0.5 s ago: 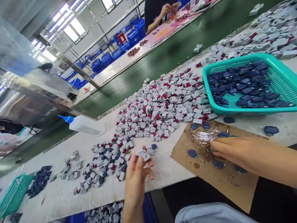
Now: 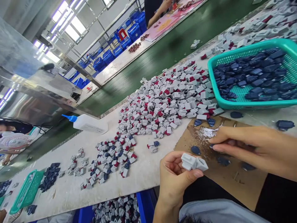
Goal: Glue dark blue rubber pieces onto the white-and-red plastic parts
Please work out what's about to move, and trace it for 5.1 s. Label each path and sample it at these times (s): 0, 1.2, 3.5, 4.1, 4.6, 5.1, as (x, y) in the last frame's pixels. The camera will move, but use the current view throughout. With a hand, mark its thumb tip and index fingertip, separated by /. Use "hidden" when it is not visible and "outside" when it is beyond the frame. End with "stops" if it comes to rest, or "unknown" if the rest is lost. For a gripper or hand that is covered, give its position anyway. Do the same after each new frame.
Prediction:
white plastic part: (194, 163) (199, 155) hidden hidden hidden hidden
white plastic part: hidden hidden (112, 110) (152, 145) (164, 144) (177, 149)
dark blue rubber piece: hidden hidden hidden (240, 80) (225, 146) (218, 145)
left hand: (206, 171)/(192, 158) (200, 154)/(200, 155) (118, 106)/(116, 112) (151, 138)/(152, 141) (170, 146)/(164, 139) (184, 152)/(178, 141)
right hand: (213, 150)/(211, 151) (194, 116)/(179, 135) (225, 92)/(222, 86) (235, 83)/(235, 81) (219, 150)/(231, 154) (231, 145)/(220, 144)

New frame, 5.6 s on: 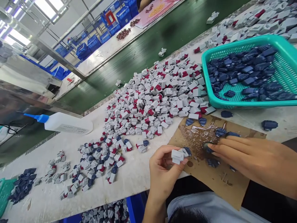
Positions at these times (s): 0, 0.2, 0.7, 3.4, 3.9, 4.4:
white plastic part: (179, 155) (189, 159) (197, 162) hidden hidden hidden
white plastic part: hidden hidden hidden (169, 151) (186, 155) (185, 155)
left hand: (189, 159)/(182, 152) (199, 163)/(193, 156) (204, 160)/(199, 155) (173, 154)/(163, 140) (194, 160)/(182, 148) (194, 160)/(179, 149)
right hand: (226, 152)/(212, 149) (218, 149)/(213, 145) (216, 158)/(211, 158) (237, 137)/(222, 126) (219, 145)/(208, 151) (214, 142)/(206, 148)

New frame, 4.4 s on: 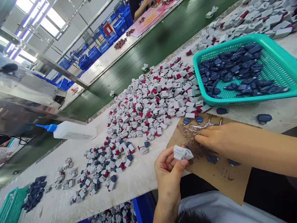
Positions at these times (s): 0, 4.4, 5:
white plastic part: hidden (139, 92) (176, 157)
dark blue rubber piece: hidden (243, 143) (211, 146)
left hand: (190, 157)/(177, 148) (150, 85)/(142, 90) (191, 160)/(178, 145)
right hand: (213, 140)/(206, 146) (253, 141)/(230, 138) (222, 147)/(204, 139)

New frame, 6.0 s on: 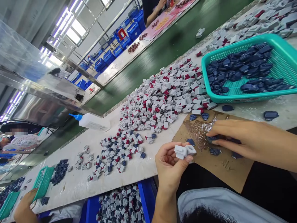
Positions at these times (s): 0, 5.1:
left hand: (195, 154)/(181, 145) (188, 138)/(177, 133)

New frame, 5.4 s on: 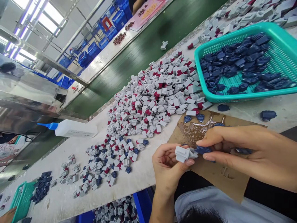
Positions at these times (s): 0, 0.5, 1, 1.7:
white plastic part: (186, 154) (191, 162) (193, 157) (217, 169)
dark blue rubber piece: (203, 150) (204, 160) (205, 157) hidden
left hand: (196, 161)/(181, 148) (203, 170)/(186, 156) (206, 165)/(192, 150) (209, 160)/(212, 162)
right hand: (205, 153)/(198, 149) (200, 162)/(208, 166) (201, 162)/(204, 163) (189, 117)/(182, 151)

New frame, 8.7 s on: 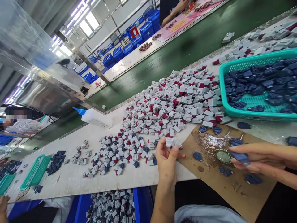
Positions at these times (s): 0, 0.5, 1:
white plastic part: (173, 143) (184, 147) (183, 148)
left hand: (178, 144)/(170, 140) (188, 150)/(179, 144) (189, 150)/(180, 147)

